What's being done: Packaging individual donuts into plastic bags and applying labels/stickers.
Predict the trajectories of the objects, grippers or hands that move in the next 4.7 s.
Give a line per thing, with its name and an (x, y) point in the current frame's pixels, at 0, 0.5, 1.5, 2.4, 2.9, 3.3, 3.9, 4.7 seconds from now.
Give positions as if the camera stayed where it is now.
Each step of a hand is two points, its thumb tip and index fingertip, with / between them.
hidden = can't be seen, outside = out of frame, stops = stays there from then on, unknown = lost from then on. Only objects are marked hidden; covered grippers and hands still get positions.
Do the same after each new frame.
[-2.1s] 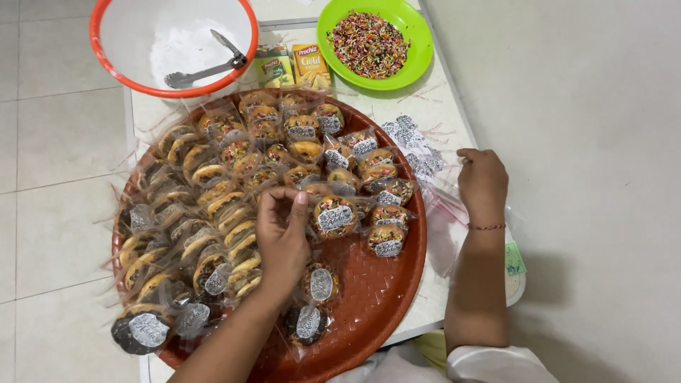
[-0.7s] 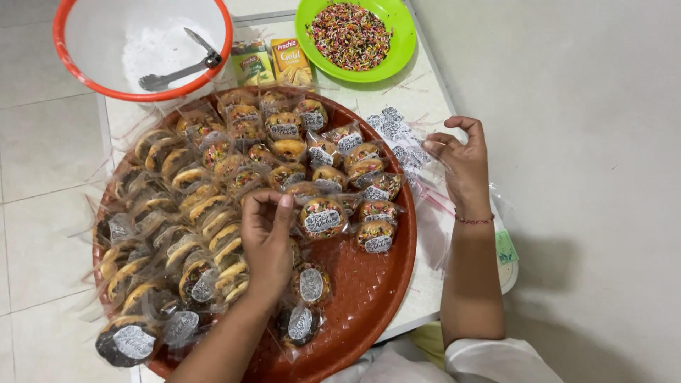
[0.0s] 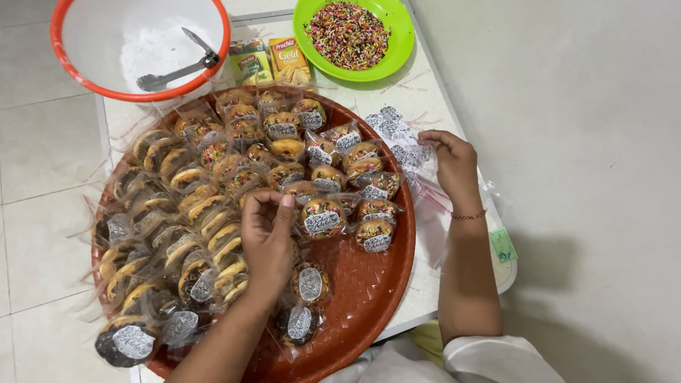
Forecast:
right hand: (437, 145)/(420, 135) (436, 140)/(418, 154) (438, 144)/(421, 129) (432, 137)/(426, 137) (430, 144)/(429, 140) (439, 140)/(432, 135) (444, 146)/(434, 142) (456, 132)/(462, 129)

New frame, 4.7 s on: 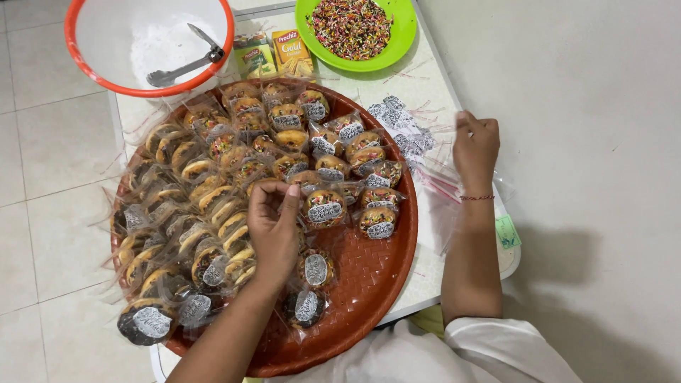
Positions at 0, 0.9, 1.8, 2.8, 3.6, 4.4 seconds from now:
left hand: (294, 186)/(291, 192) (298, 185)/(293, 189) (326, 196)/(321, 179) (309, 191)/(312, 184) (301, 192)/(299, 216) (304, 197)/(300, 219)
right hand: (461, 118)/(467, 115) (479, 106)/(472, 99) (340, 200)/(333, 177) (340, 179)/(342, 182) (340, 184)/(348, 206) (332, 225)/(325, 190)

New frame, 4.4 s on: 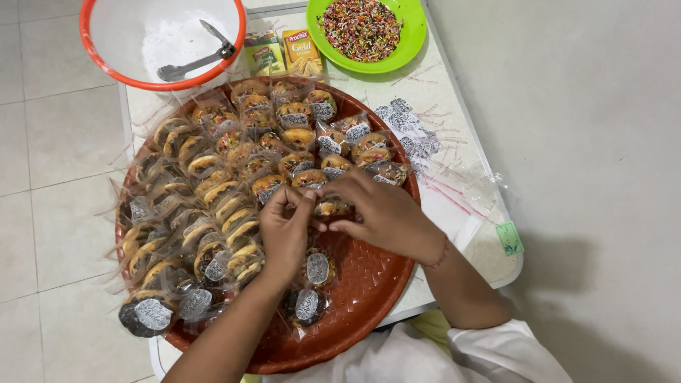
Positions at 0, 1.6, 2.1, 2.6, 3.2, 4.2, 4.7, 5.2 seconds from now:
bagged sprinkle donut with label: (331, 206) (335, 115) stops
bagged sprinkle donut with label: (320, 104) (320, 104) (323, 99) (349, 100) (336, 221) (336, 235) (335, 225) (337, 225)
left hand: (309, 195)/(304, 216) (299, 185)/(291, 176) (303, 189)/(298, 178) (314, 192)/(304, 177) (318, 187)/(337, 184) (345, 210)/(350, 214) (347, 212)/(344, 197) (343, 216)/(348, 208)
right hand: (336, 223)/(330, 188) (408, 223)/(415, 227) (340, 81)/(347, 67) (384, 82)/(383, 84) (360, 195)/(360, 194) (341, 203)/(334, 197) (352, 211)/(350, 204) (351, 208)/(349, 205)

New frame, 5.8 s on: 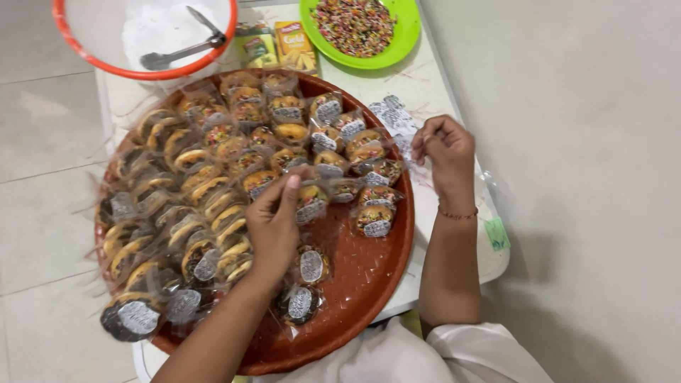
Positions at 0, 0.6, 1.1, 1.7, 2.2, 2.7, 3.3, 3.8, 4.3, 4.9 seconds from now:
bagged sprinkle donut with label: (310, 204) (317, 206) (318, 208) (319, 209) (322, 211) (328, 201) (331, 193) (334, 196) (334, 197) (330, 193)
left hand: (295, 178)/(305, 167) (302, 180)/(312, 169) (303, 180)/(314, 171) (306, 182)/(316, 174) (307, 181)/(318, 171) (308, 183)/(297, 150) (323, 182)/(320, 163) (301, 183)/(296, 179) (307, 180)/(305, 184) (304, 182)/(301, 170)
right hand: (423, 139)/(426, 138) (470, 154)/(456, 149) (477, 161)/(472, 140) (485, 168)/(492, 133) (436, 155)/(431, 138) (338, 189)/(338, 179) (354, 175)/(351, 170) (359, 175)/(361, 177) (361, 179)/(346, 181) (360, 179)/(341, 173)

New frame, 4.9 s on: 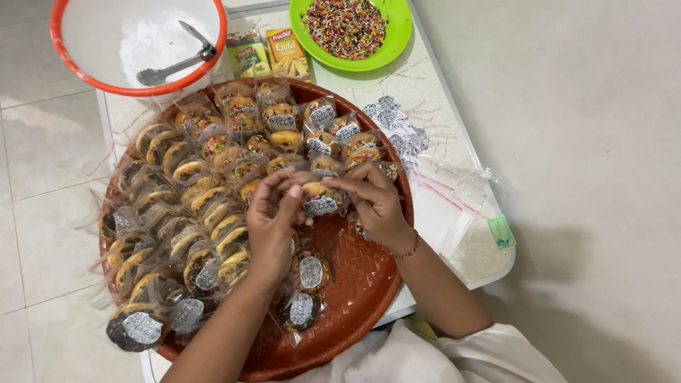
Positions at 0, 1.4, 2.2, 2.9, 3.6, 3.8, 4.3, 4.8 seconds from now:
bagged sprinkle donut with label: (319, 199) (304, 197) (350, 162) (316, 81) (302, 99) stops
left hand: (294, 188)/(291, 177) (289, 192)/(282, 215) (288, 192)/(294, 187) (316, 215)/(326, 210) (260, 211)/(280, 220) (240, 197)/(266, 212) (235, 191)/(262, 210) (267, 153)/(265, 149)
right hand: (351, 183)/(331, 178) (311, 204)/(315, 186) (350, 173)/(345, 153) (327, 87)/(322, 65) (304, 92)/(303, 82) (309, 125)/(306, 114) (303, 161)/(296, 136) (292, 153)/(286, 139)

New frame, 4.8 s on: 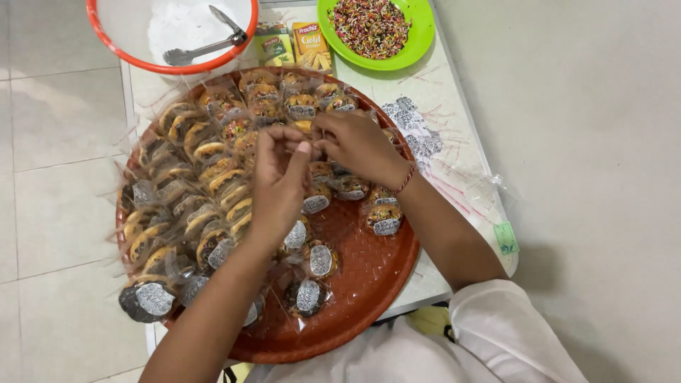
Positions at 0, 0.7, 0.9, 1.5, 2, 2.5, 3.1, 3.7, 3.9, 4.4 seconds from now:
bagged sprinkle donut with label: (309, 152) (318, 162) (317, 166) (321, 185) (327, 194) (333, 199) (332, 203) (335, 202) (335, 200) (332, 206)
left hand: (298, 142)/(296, 138) (319, 160)/(309, 146) (320, 163)/(310, 150) (329, 170)/(332, 166) (332, 175)/(328, 174) (332, 181)/(329, 181) (334, 186)/(333, 185) (336, 185)/(335, 186) (333, 185)/(332, 184) (332, 184)/(326, 187)
right hand: (317, 145)/(312, 131) (338, 149)/(345, 137) (350, 142)/(347, 128) (337, 165)/(334, 163) (336, 172)/(332, 168) (357, 158)/(358, 159) (337, 191)/(344, 188) (368, 172)/(374, 168) (353, 164)/(350, 161) (337, 189)/(335, 179)

